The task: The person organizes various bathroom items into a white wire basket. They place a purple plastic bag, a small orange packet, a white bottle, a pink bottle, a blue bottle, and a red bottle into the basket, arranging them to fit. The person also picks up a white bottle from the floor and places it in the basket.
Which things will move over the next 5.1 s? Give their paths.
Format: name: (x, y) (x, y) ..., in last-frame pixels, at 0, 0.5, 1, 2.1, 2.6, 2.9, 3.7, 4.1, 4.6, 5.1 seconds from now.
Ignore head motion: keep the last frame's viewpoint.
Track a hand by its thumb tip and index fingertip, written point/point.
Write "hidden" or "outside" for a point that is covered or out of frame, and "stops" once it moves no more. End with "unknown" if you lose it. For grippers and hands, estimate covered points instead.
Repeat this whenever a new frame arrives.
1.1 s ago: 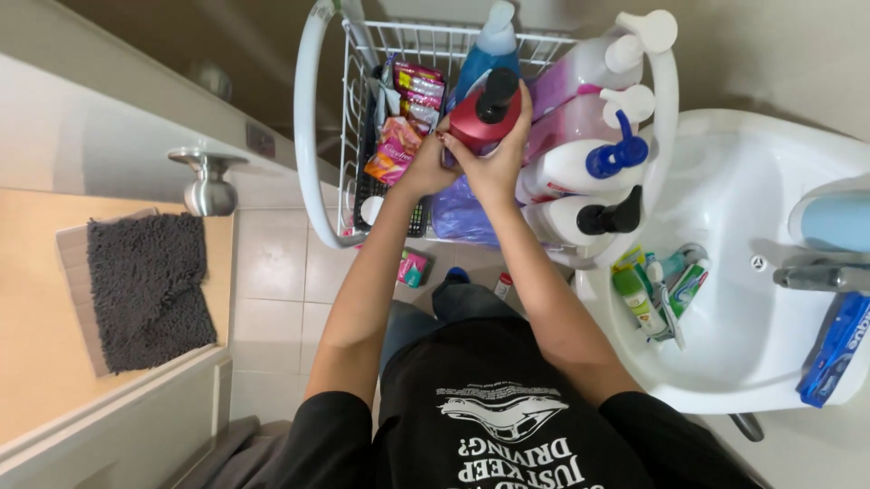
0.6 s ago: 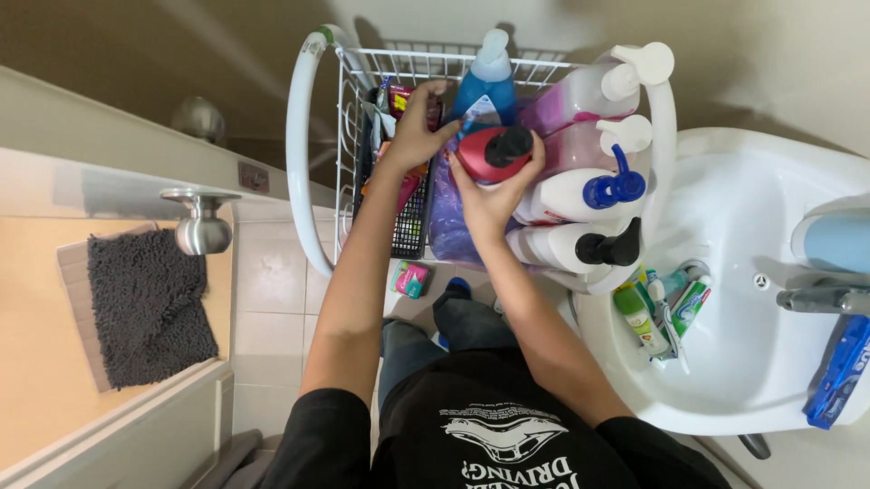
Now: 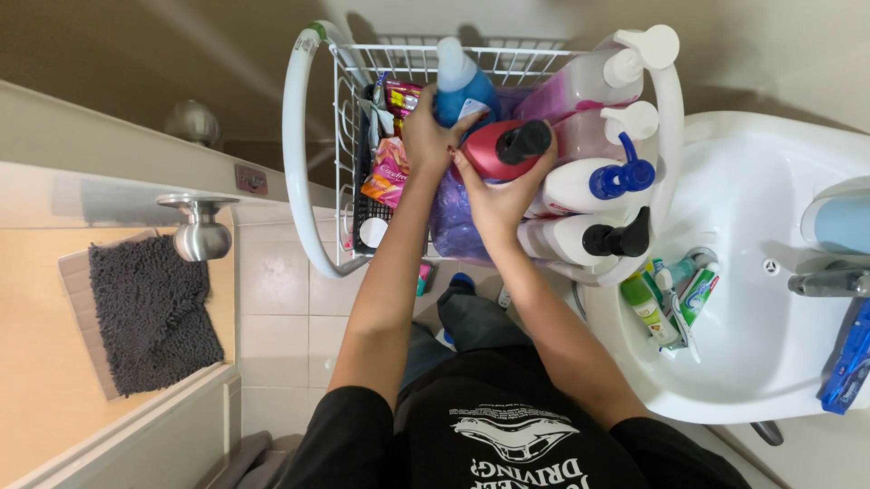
red bottle with black pump: (504, 149) (512, 121) (496, 93) (495, 106) (494, 116) (494, 116) (494, 116) (494, 116) (494, 116) (547, 70)
blue bottle with white pump: (464, 94) (414, 229) (434, 270) (429, 247) (434, 201) (478, 171) (479, 154) (477, 150) (490, 141) (499, 133)
left hand: (480, 116)/(439, 87) (425, 241)/(387, 227) (446, 283)/(405, 270) (433, 263)/(398, 240) (436, 219)/(402, 180) (476, 185)/(460, 147) (493, 177)/(441, 110) (489, 151)/(417, 97) (509, 150)/(462, 76) (517, 145)/(489, 67)
right hand: (455, 156)/(542, 128) (471, 109)/(564, 83) (446, 90)/(523, 60) (450, 122)/(529, 85) (473, 205)/(498, 161) (476, 257)/(493, 208) (482, 264)/(495, 223) (476, 217)/(527, 170) (465, 164)/(520, 125) (475, 161)/(532, 115)

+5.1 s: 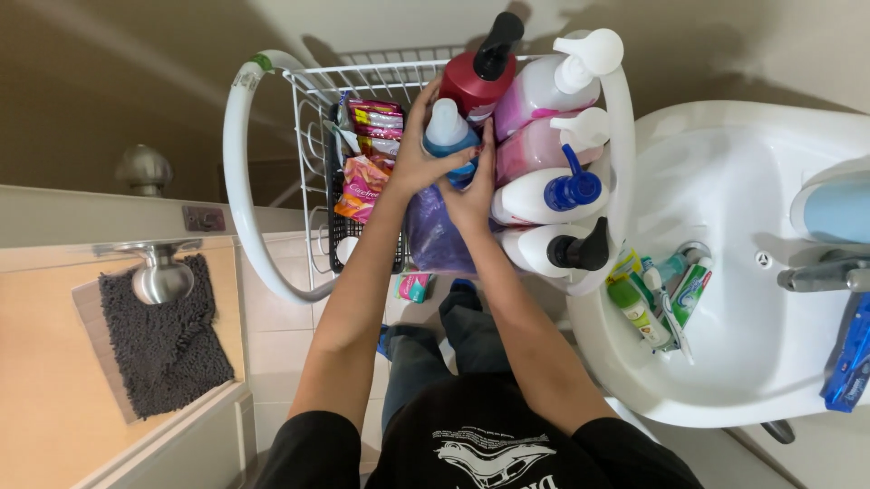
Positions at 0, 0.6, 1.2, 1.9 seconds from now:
red bottle with black pump: (477, 82) (449, 109) stops
blue bottle with white pump: (451, 144) (447, 158) (454, 164) (451, 168)
left hand: (473, 153)/(437, 77) (476, 164)/(403, 97) (485, 191)/(405, 98) (463, 201)/(401, 140)
right hand: (436, 172)/(488, 122) (430, 181)/(482, 143) (433, 162)/(485, 137) (415, 171)/(494, 143)

